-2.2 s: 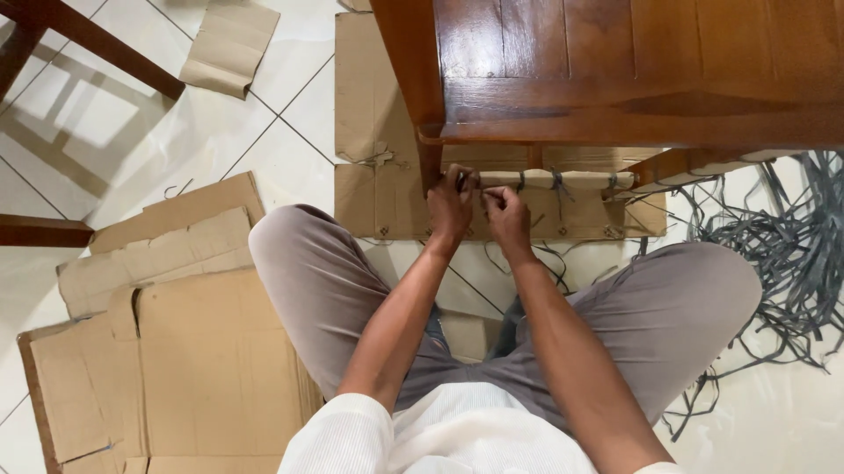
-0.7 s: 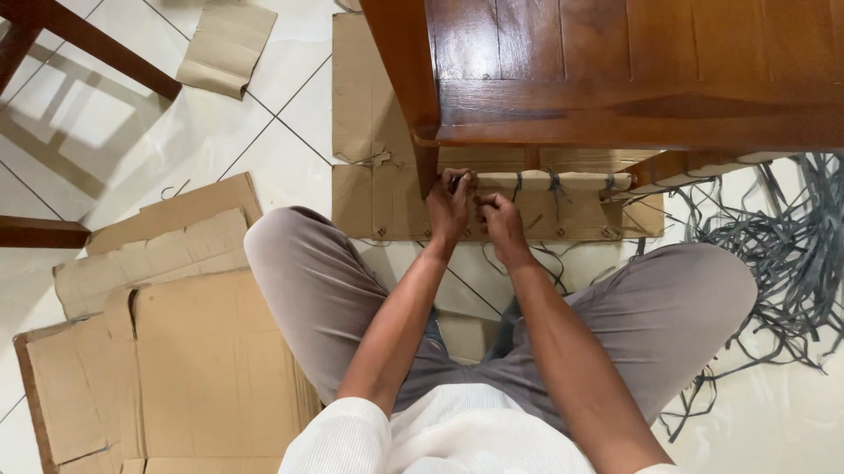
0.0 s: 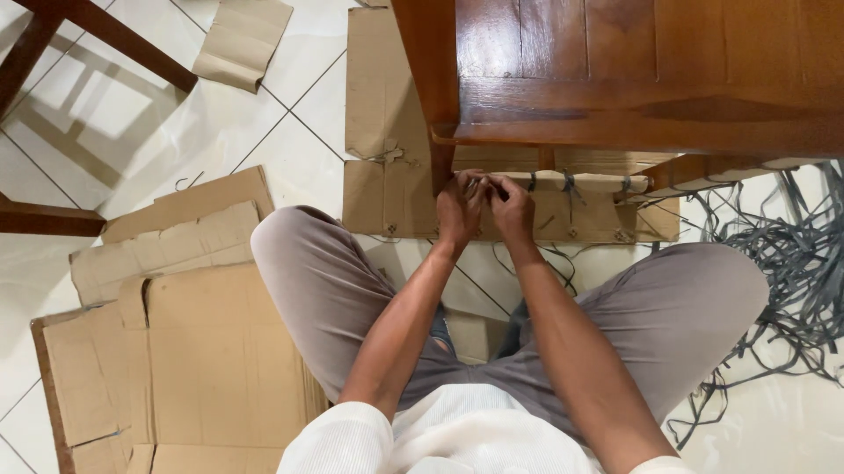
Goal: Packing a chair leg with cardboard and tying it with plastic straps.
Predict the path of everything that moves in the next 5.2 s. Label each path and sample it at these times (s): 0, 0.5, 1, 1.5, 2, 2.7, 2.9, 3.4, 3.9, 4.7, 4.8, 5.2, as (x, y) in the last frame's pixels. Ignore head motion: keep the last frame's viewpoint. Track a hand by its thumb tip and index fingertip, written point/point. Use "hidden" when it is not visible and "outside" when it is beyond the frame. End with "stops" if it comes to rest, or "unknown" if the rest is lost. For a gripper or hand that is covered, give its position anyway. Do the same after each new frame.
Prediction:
right hand: (487, 182)/(488, 175) (490, 180)/(491, 177) (492, 179)/(502, 181) (492, 180)/(492, 172) (491, 180)/(492, 174) (490, 180)/(484, 178) (491, 181)/(487, 178) (494, 179)/(488, 177) (489, 182)/(485, 182) (483, 207)/(483, 205) (483, 209)/(480, 208) (477, 216)/(476, 214)

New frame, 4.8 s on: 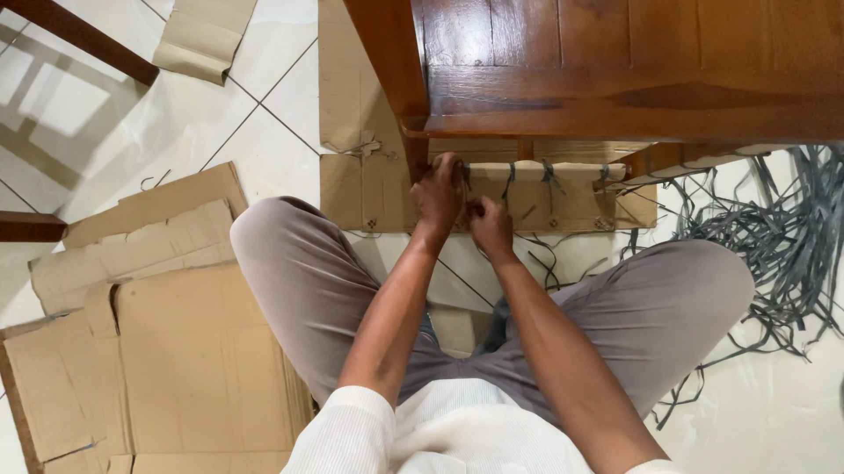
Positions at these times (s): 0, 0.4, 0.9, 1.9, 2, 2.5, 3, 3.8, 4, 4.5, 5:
short dark plastic strap: (467, 182) (467, 183) (469, 181) (517, 193) stops
left hand: (459, 167)/(456, 161) (466, 174)/(458, 157) (468, 182)/(457, 155) (482, 224)/(479, 220) (477, 225)/(473, 221) (461, 230)/(457, 232) (455, 236)/(449, 239) (371, 257)/(366, 250) (371, 254)/(367, 249) (379, 249)/(368, 244) (412, 252)/(405, 250)
right hand: (471, 205)/(469, 205) (465, 213)/(465, 211) (461, 225)/(465, 224) (469, 246)/(474, 247) (467, 243)/(472, 246) (456, 250)/(461, 249) (454, 249)/(457, 247) stops

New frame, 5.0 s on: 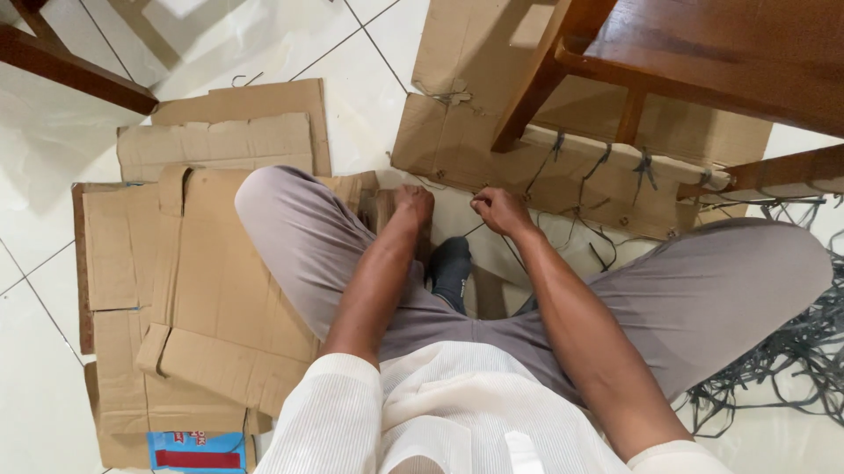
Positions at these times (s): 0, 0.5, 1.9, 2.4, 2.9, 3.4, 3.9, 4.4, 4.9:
narrow rolled cardboard strip: (419, 230) (438, 209) (488, 168) (485, 165) (473, 165) (421, 245) hidden hidden hidden
wide folded cardboard sleeve: hidden hidden hidden (391, 216) (397, 99) (439, 82) (476, 140) (519, 111) (533, 95)
left hand: (434, 200)/(428, 196) (447, 149)/(442, 141) (486, 115)/(489, 110) (426, 207)/(423, 202) (406, 91)/(396, 86) (437, 96)/(431, 75) (457, 123)/(473, 106) (499, 93)/(514, 83) (558, 120)/(530, 43)
right hand: (473, 203)/(475, 201) (476, 201)/(477, 202) (475, 178)/(489, 162) (473, 174)/(484, 162) (470, 169)/(466, 170) (419, 255)/(427, 261) (449, 218)/(453, 224) (523, 147)/(549, 117) (522, 142)/(531, 131)

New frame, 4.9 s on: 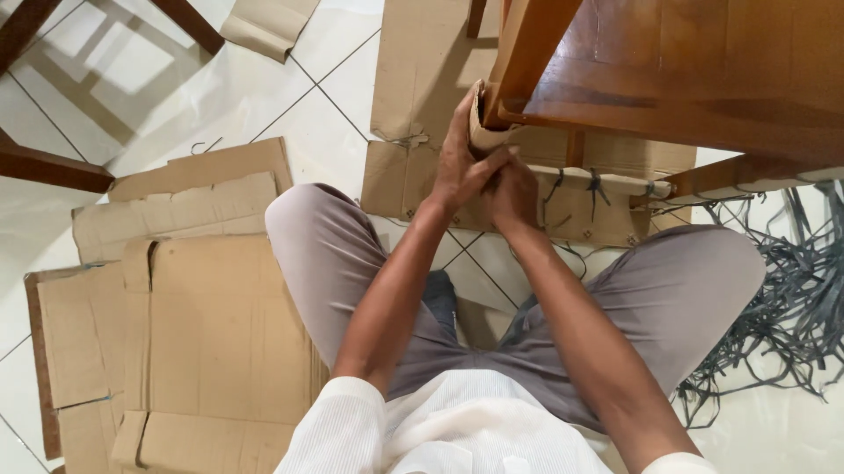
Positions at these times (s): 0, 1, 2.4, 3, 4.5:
wooden chair: (646, 79) (646, 79) outside outside (683, 77)
wide folded cardboard sleeve: (485, 132) (482, 124) outside (556, 46) (611, 127)
left hand: (512, 150)/(476, 83) (504, 139)/(496, 103) outside (576, 53)/(557, 20) (595, 157)/(589, 91)
right hand: (483, 171)/(490, 159) (686, 53)/(676, 55) outside unknown

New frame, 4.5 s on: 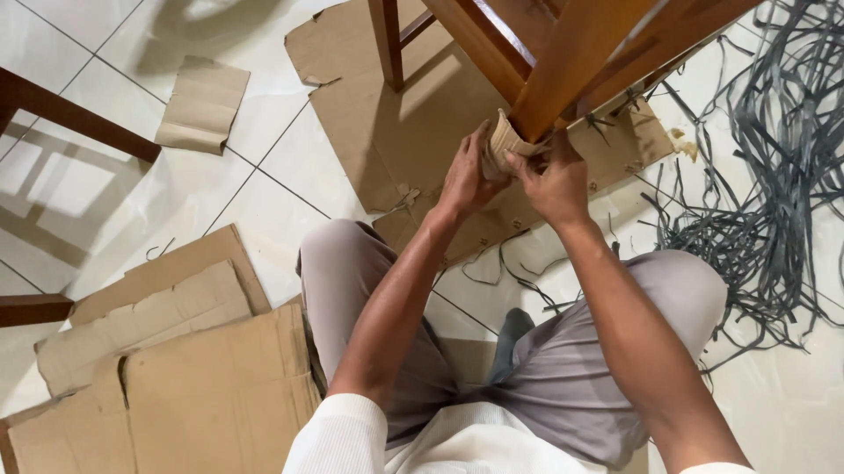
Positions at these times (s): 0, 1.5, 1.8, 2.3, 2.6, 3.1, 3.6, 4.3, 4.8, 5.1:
wide folded cardboard sleeve: (508, 147) (521, 154) (543, 171) (549, 186) (534, 180) (522, 173) stops
long dark plastic strap: (522, 277) (522, 277) (522, 277) (531, 297) (527, 280) (563, 234) (538, 230) (596, 227) (615, 157) (628, 130)
left hand: (513, 175)/(489, 118) (529, 173)/(513, 134) (548, 190)/(530, 150) (557, 203)/(536, 159) (537, 200)/(511, 148) (517, 223)/(505, 212) (557, 253)/(555, 259) (539, 223)/(540, 229) (543, 246)/(539, 227) (515, 183)/(500, 135)
right hand: (507, 154)/(545, 116) (552, 193)/(571, 176) (572, 230)/(575, 227) (551, 312)/(552, 306) (536, 302)/(538, 294) (591, 249)/(585, 248) (568, 248)/(560, 245) (614, 246)/(597, 248) (647, 201)/(635, 190) (667, 182)/(652, 177)

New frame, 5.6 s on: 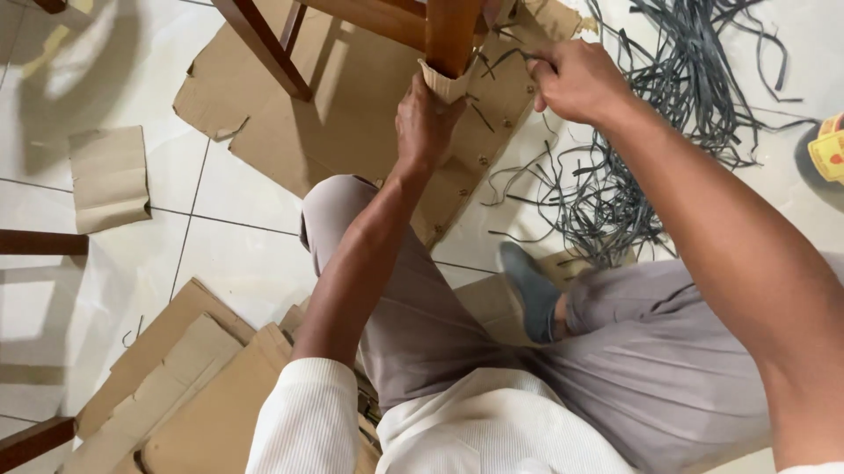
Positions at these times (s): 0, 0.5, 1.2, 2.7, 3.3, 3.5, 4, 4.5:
wide folded cardboard sleeve: (446, 92) (474, 83) (478, 87) (469, 92) (465, 87) stops
long dark plastic strap: (518, 55) (506, 74) hidden (465, 91) (464, 97) (466, 95) (475, 94) (477, 94)
left hand: (466, 102)/(431, 79) (493, 98)/(455, 59) (487, 114)/(447, 50) (484, 136)/(483, 127) (487, 135)/(483, 126) (490, 133)/(483, 125) (492, 134)/(486, 130) (497, 141)/(495, 129)
right hand: (533, 64)/(527, 67) (501, 89)/(495, 61) (474, 100)/(465, 74) (465, 98)/(464, 83) (458, 97)/(466, 87) (461, 97)/(474, 82) (485, 99)/(495, 89) (482, 94)/(499, 98)

